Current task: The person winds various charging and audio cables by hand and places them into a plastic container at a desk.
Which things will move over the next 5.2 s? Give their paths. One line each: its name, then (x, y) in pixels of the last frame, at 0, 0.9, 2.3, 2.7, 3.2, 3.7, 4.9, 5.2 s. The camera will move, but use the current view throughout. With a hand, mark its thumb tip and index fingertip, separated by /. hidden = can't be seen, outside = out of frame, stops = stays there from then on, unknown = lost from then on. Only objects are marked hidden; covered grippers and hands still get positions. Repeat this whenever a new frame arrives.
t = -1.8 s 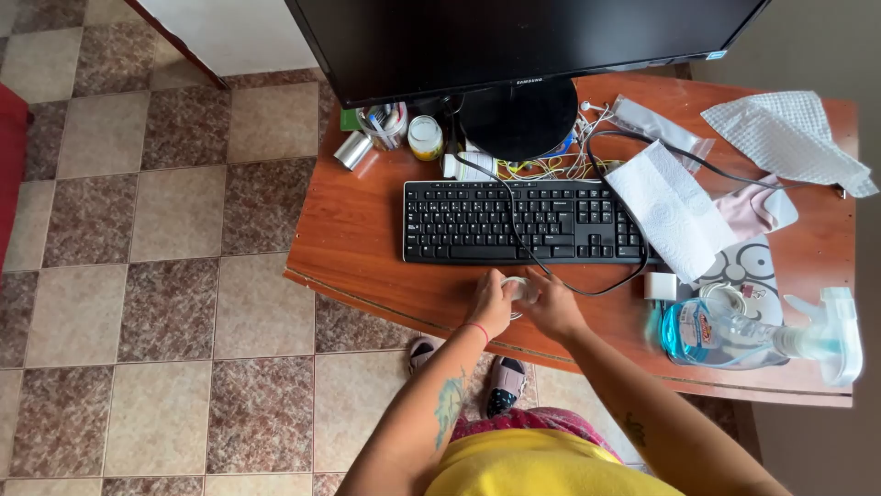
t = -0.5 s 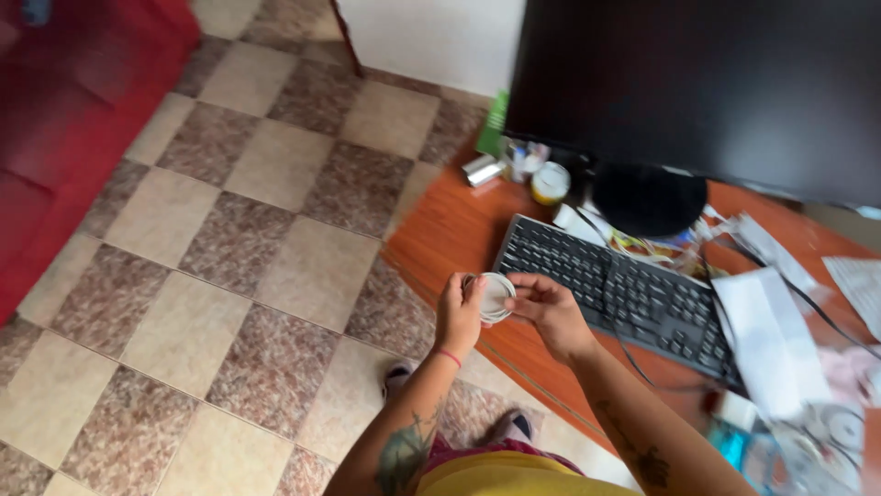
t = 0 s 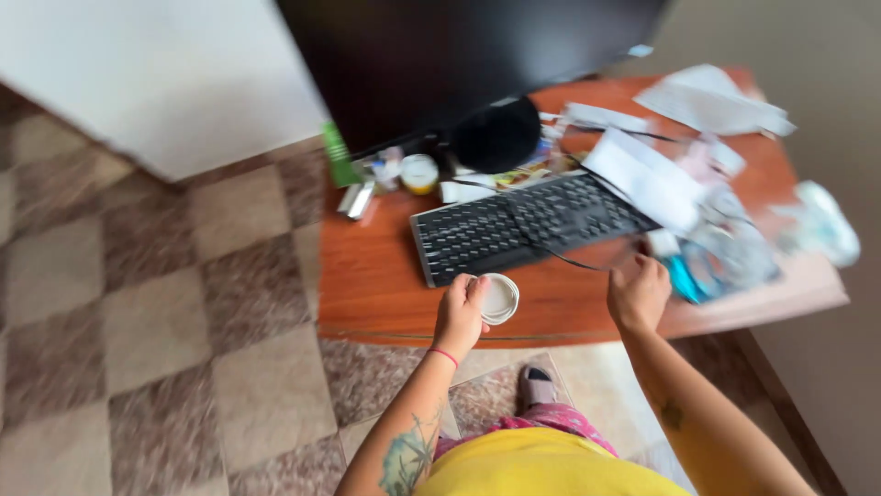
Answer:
coiled white cable: (497, 299) (545, 292) outside outside outside outside outside outside
white charger block: (661, 244) hidden outside outside outside outside outside outside
left hand: (483, 279)/(485, 292) (526, 281)/(531, 286) outside outside outside outside outside outside
right hand: (615, 270)/(638, 256) (624, 267)/(643, 246) outside outside outside outside outside outside

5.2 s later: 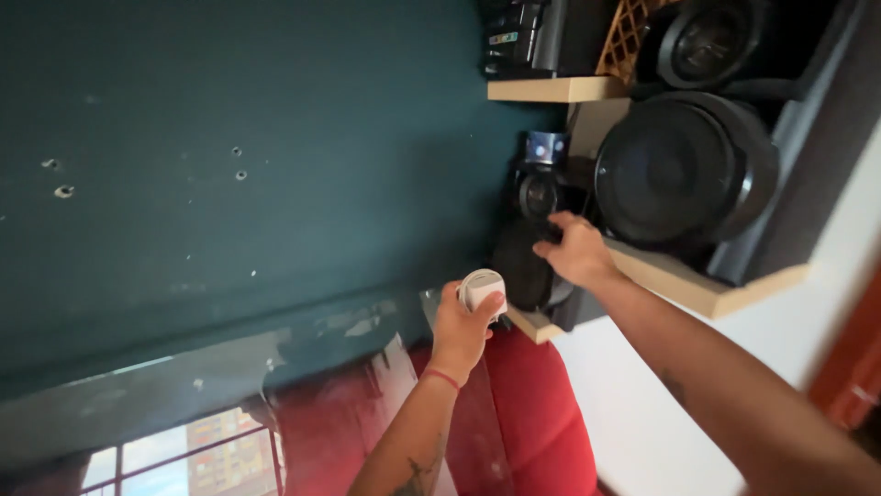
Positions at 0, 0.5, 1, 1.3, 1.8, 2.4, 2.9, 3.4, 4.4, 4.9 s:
coiled white cable: (480, 291) (474, 220) (454, 205) (440, 202) (440, 210) (395, 279) outside outside outside outside
white charger block: (486, 296) (476, 227) (456, 212) (441, 208) (442, 217) (390, 287) outside outside outside outside
round blue tin: (545, 149) (543, 143) (538, 137) (540, 139) (531, 134) (448, 221) outside outside outside outside
round blue patterned tin lid: (545, 136) (544, 133) (539, 131) (540, 131) (533, 122) (458, 208) outside outside outside outside
left hand: (504, 293)/(475, 287) (492, 222)/(464, 224) (466, 209)/(447, 210) (452, 204)/(434, 206) (451, 212)/(435, 212) (380, 288)/(391, 271) outside outside outside outside
right hand: (538, 244)/(551, 217) (536, 158)/(554, 141) (530, 137)/(554, 129) (524, 138)/(559, 127) (516, 130)/(548, 123) (440, 243)/(460, 188) outside/(363, 484) outside outside outside

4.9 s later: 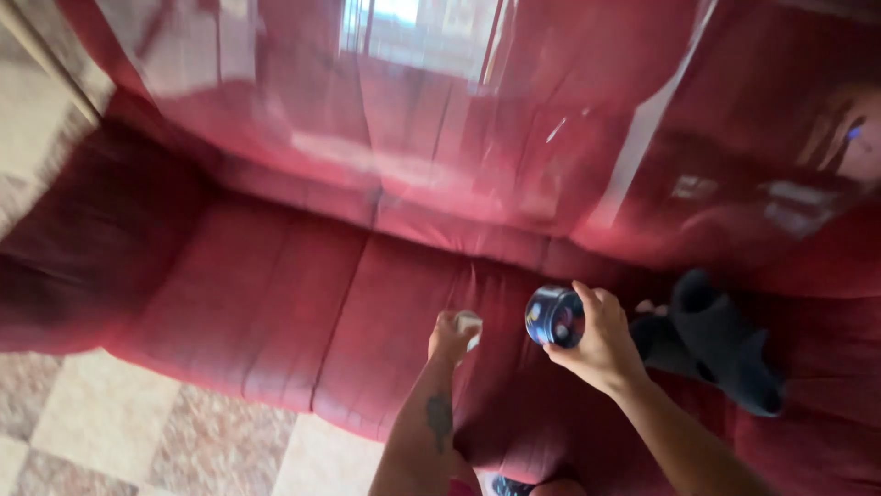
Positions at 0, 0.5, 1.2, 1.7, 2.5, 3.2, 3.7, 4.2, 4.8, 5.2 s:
coiled white cable: (468, 329) (444, 316) (452, 317) (457, 318) (402, 347) (405, 343) hidden hidden hidden hidden
white charger block: (469, 331) hidden hidden (460, 315) (404, 347) (406, 337) hidden hidden hidden hidden
round blue tin: (552, 317) (485, 312) (420, 319) (405, 336) (387, 342) (389, 340) (387, 344) (388, 339) (421, 298) (645, 275)
round blue patterned tin lid: (566, 320) (507, 314) (464, 311) (510, 302) (510, 302) (500, 306) (396, 341) (399, 338) (442, 298) (631, 265)
left hand: (478, 326)/(457, 315) (503, 365)/(479, 295) (444, 346)/(415, 298) (435, 362)/(388, 326) (421, 368)/(374, 344) (414, 357)/(389, 341) (403, 351)/(390, 345) (402, 341)/(390, 343) (432, 328)/(415, 272) (610, 240)/(568, 211)
right hand: (550, 348)/(577, 280) (490, 340)/(501, 287) (459, 347)/(441, 289) (462, 331)/(457, 288) (407, 348)/(403, 326) (494, 325)/(496, 285) (410, 363)/(386, 320) (408, 351)/(385, 314) (481, 250)/(462, 257) (656, 187)/(623, 190)

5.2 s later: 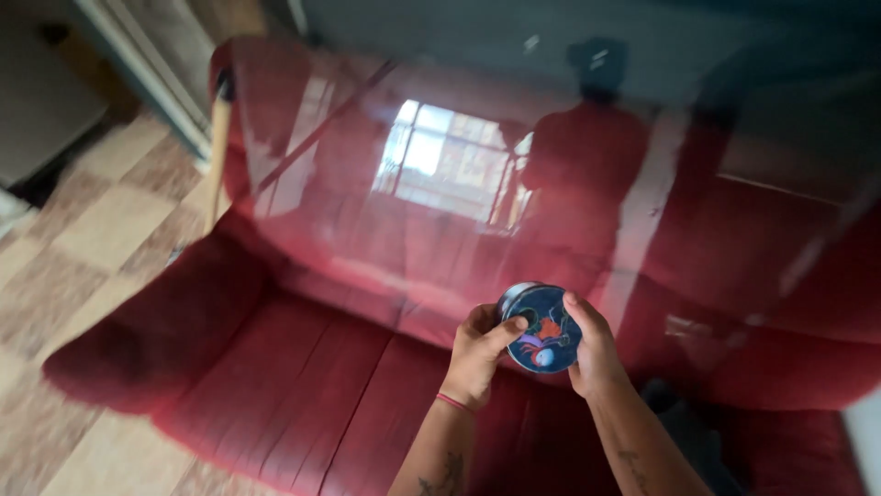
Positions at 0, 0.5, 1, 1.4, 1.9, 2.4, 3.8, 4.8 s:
round blue tin: (537, 324) (855, 154) outside outside outside hidden hidden hidden
round blue patterned tin lid: (542, 329) (842, 155) outside outside outside hidden hidden hidden
left hand: (536, 319)/(518, 307) (819, 112)/(795, 143) outside outside outside outside unknown
right hand: (561, 292)/(548, 295) (754, 221)/(829, 134) outside outside outside outside unknown

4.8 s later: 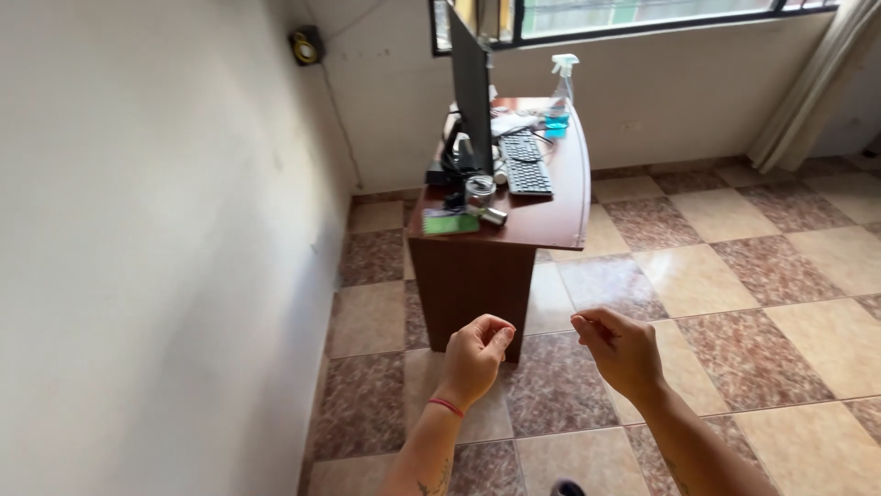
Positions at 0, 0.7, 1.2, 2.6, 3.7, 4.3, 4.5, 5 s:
small silver metal cup: (493, 216) (493, 216) (512, 221) hidden (537, 202) stops
clear plastic jar of small items: (479, 192) (479, 192) (479, 192) (481, 206) (518, 220) (518, 218) (520, 217) (522, 200)
left hand: (509, 331)/(513, 334) (499, 261)/(492, 264) (498, 242)/(506, 234) (478, 211)/(469, 218) (505, 220)/(501, 224) (512, 211)/(498, 217) (514, 210)/(502, 229) (510, 200)/(510, 216)
right hand: (582, 320)/(575, 323) (547, 260)/(544, 254) (508, 246)/(510, 225) (524, 220)/(515, 198) (532, 218)/(527, 211) (522, 222)/(523, 214) (524, 221)/(531, 224) (530, 213)/(526, 208)

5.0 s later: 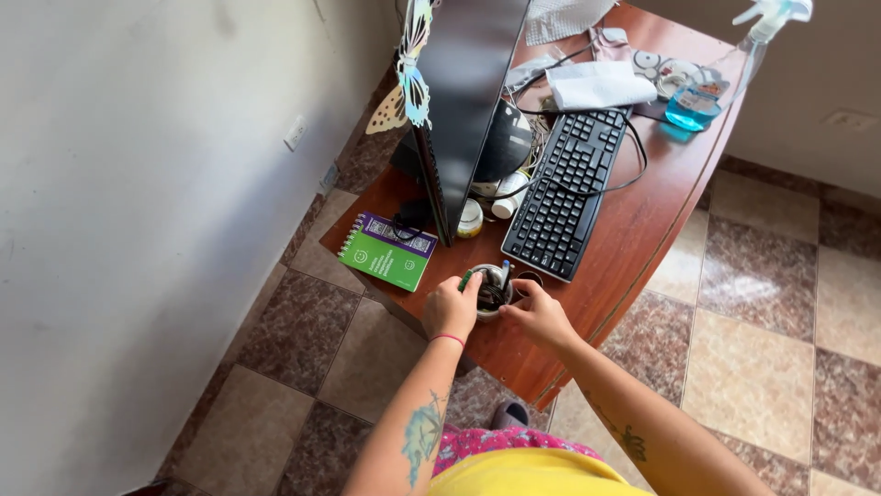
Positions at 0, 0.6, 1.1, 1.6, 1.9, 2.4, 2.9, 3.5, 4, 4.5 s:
short black cable: (487, 292) (455, 279) (453, 281) (458, 278) (452, 283) (459, 293) (477, 278) (467, 291) (477, 298) (489, 289)
small gold clip: hidden hidden (611, 229) (484, 289) hidden hidden hidden hidden hidden hidden
left hand: (477, 274)/(469, 294) (491, 305)/(497, 281) (524, 264)/(522, 247) (481, 328)/(426, 310) (451, 302)/(414, 308) (465, 296)/(449, 290) (483, 294)/(476, 293) (461, 302)/(452, 295) (500, 303)/(460, 286) (531, 306)/(513, 312)
right hand: (497, 311)/(508, 285) (501, 292)/(505, 270) (617, 235)/(628, 234) (490, 279)/(489, 280) (469, 278)/(472, 281) (486, 265)/(478, 257) (480, 274)/(470, 271) (484, 277)/(481, 281) (468, 284)/(454, 273) (509, 238)/(503, 238)

